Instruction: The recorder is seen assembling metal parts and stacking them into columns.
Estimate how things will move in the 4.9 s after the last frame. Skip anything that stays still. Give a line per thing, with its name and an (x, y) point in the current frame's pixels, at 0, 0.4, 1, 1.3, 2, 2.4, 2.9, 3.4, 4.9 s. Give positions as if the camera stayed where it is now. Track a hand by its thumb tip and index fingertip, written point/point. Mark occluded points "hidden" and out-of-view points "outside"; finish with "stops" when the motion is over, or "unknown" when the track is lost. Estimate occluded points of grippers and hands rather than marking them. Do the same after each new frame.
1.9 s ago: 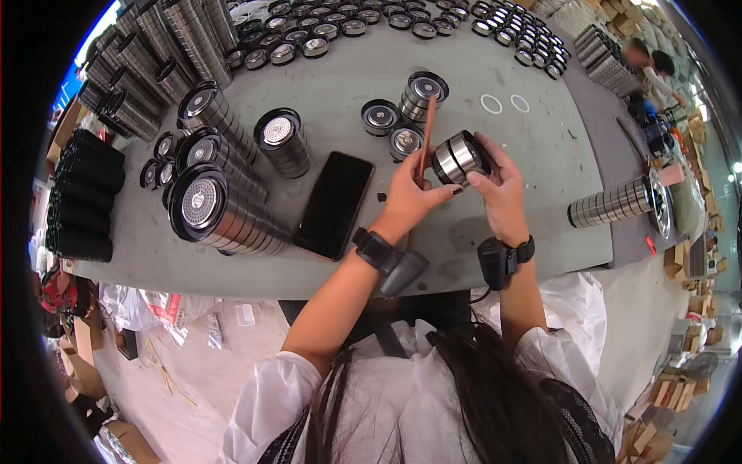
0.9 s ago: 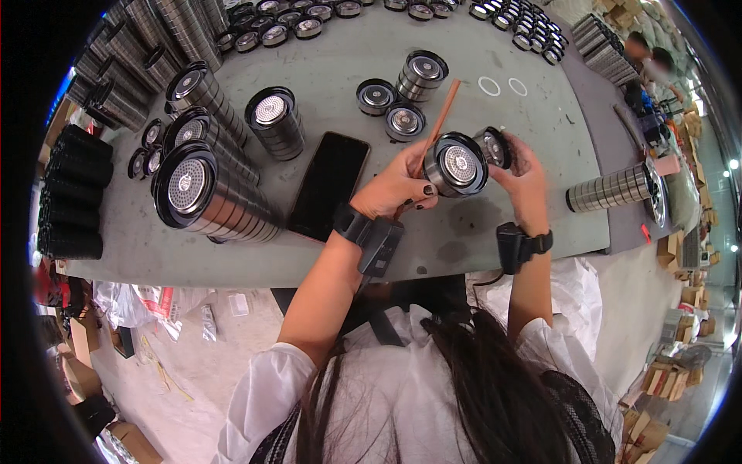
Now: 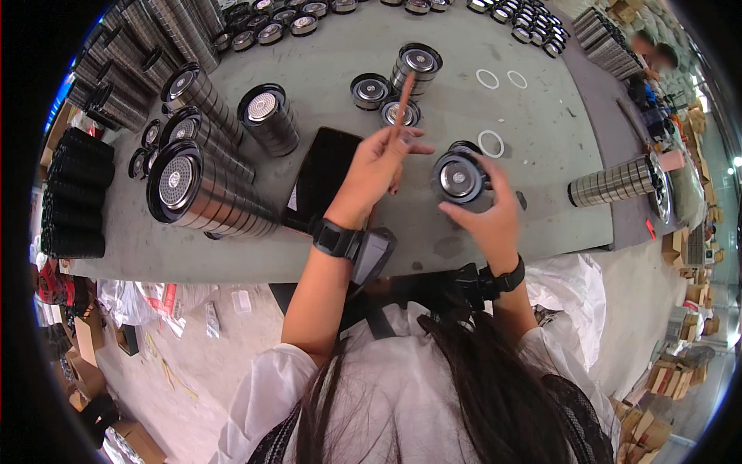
long brown wooden stick: (392, 142) (377, 148) (539, 200) (524, 192) (526, 157) (529, 153) (527, 146) (527, 155) (532, 144)
black-rimmed steel strainer lid: (458, 177) (421, 182) (419, 180) (418, 183) (428, 189) stops
left hand: (416, 146)/(423, 131) (379, 126)/(404, 126) (427, 212)/(414, 171) (419, 217)/(409, 197) (427, 218)/(416, 202) stops
right hand: (443, 206)/(476, 158) (420, 213)/(445, 173) (486, 181)/(489, 193) (446, 184)/(463, 195) (453, 180)/(472, 186) (442, 165)/(464, 168) (442, 163)/(461, 164) (442, 191)/(462, 192) (444, 163)/(463, 163)

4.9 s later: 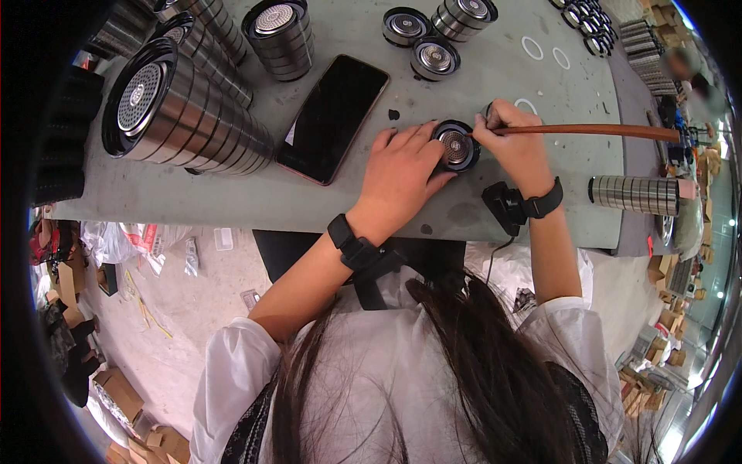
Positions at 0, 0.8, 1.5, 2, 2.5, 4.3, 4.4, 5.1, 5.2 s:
long brown wooden stick: (577, 129) (567, 109) (552, 99) (555, 80) (532, 66) (549, 108) (554, 113) (583, 128) (571, 125)
black-rimmed steel strainer lid: (454, 146) (455, 147) (450, 145) (452, 145) (454, 151) (437, 145) (442, 147) (453, 149) (453, 148)
left hand: (445, 175)/(436, 159) (448, 177)/(440, 146) (445, 177)/(438, 130) (444, 177)/(442, 121) (443, 179)/(440, 137) (453, 175)/(437, 125) (449, 174)/(434, 124) (454, 176)/(444, 122) (455, 176)/(444, 122)
right hand: (477, 122)/(498, 127) (457, 111)/(476, 118) (456, 150)/(478, 146) (474, 124)/(489, 121) (444, 117)/(460, 112) (471, 125)/(468, 118) (466, 123)/(472, 123) (479, 115)/(490, 133) (468, 113)/(481, 129)

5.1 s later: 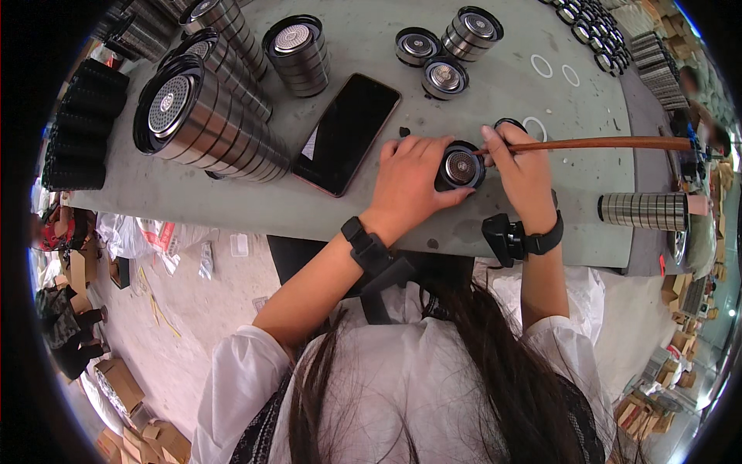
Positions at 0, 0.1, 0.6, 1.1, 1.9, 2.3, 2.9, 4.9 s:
long brown wooden stick: (586, 143) (574, 140) (575, 138) (568, 191) (549, 140) (551, 149) (555, 157) (580, 156)
left hand: (461, 193)/(452, 139) (462, 192)/(451, 140) (462, 194)/(452, 142) (454, 203)/(450, 141) (449, 206)/(449, 144) (449, 205)/(452, 145) (450, 201)/(450, 143) (458, 203)/(456, 146)
right hand: (484, 132)/(495, 150) (474, 131)/(487, 147) (479, 140)/(499, 153) (527, 160)/(510, 179) (476, 149)/(495, 170) (480, 151)/(490, 178) (487, 153)/(493, 183) (472, 144)/(492, 157)

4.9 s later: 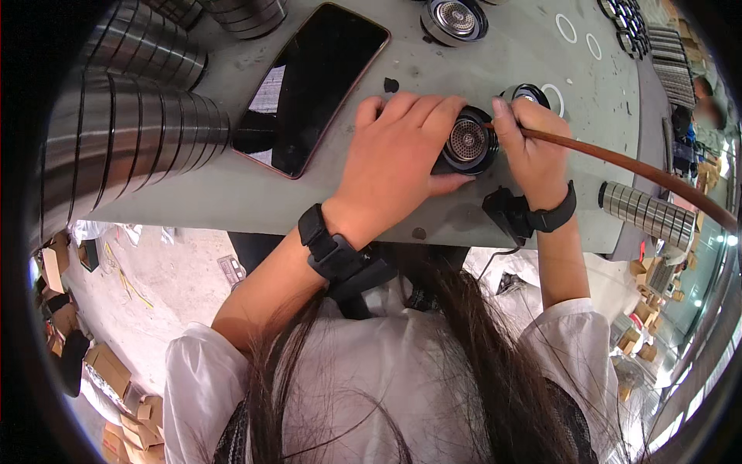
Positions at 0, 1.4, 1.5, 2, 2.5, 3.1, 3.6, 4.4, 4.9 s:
long brown wooden stick: (620, 160) (610, 135) (610, 114) (585, 82) (597, 94) (631, 129) (596, 98) (541, 74) (580, 75)
black-rimmed steel strainer lid: (467, 142) (459, 129) (459, 130) (457, 129) (447, 136) (462, 133) (441, 132) (459, 124) (465, 123)
left hand: (453, 176)/(460, 105) (444, 163)/(455, 97) (446, 164)/(454, 96) (442, 163)/(456, 95) (441, 163)/(444, 107) (449, 166)/(456, 96) (442, 159)/(449, 103) (456, 153)/(458, 97) (462, 153)/(456, 100)
right hand: (485, 107)/(506, 126) (461, 140)/(484, 148) (470, 132)/(488, 141) (454, 130)/(476, 142) (436, 101)/(455, 113) (489, 99)/(502, 118) (448, 118)/(447, 114) (453, 106)/(462, 110) (504, 97)/(506, 101)

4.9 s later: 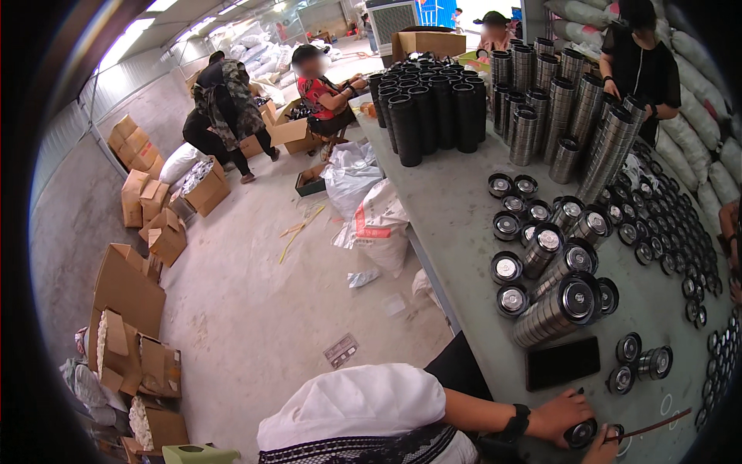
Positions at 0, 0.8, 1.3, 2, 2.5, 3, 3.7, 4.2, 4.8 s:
long brown wooden stick: (645, 429) outside outside outside outside outside outside outside outside
black-rimmed steel strainer lid: (580, 433) (583, 425) (646, 404) (618, 293) (605, 279) (607, 289) stops
black-rimmed steel strainer lid: (616, 433) (616, 433) (616, 433) (616, 433) (616, 433) (616, 433) (606, 434) (564, 442) (564, 444)
left hand: (564, 446)/(588, 419) (565, 438)/(597, 405) (627, 426)/(651, 384) (619, 311)/(611, 264) (611, 297)/(598, 254) (607, 308)/(604, 264) (590, 448)/(616, 419) (540, 451)/(570, 433) (540, 451)/(552, 443)
right hand: (607, 427)/(605, 432) outside/(629, 463) outside outside outside outside/(628, 463) outside/(626, 460) (582, 454)/outside (574, 448)/(562, 462)

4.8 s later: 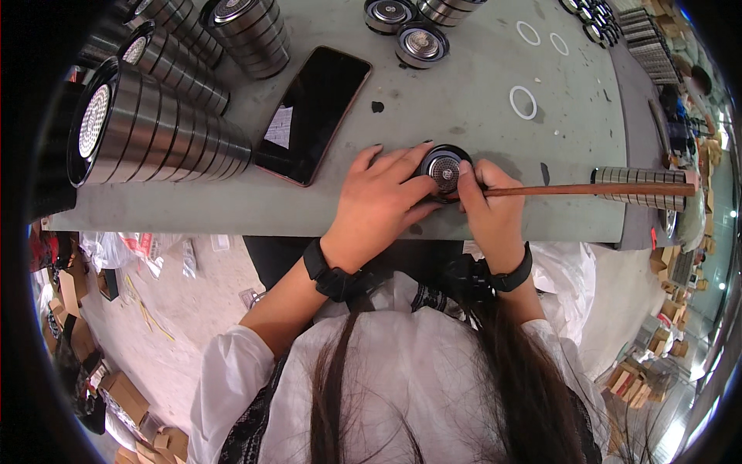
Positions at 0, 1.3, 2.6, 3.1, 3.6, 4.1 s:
long brown wooden stick: (570, 189) (574, 119) (564, 196) (566, 215) (571, 174) (561, 129)
left hand: (428, 208)/(427, 189) (436, 204)/(429, 184) (434, 199)/(425, 147) (435, 201)/(438, 144) stops
right hand: (461, 168)/(471, 192) (450, 116)/(470, 139) (428, 161)/(450, 170) (435, 179)/(458, 187) (451, 173)/(466, 179) (463, 154)/(480, 178)

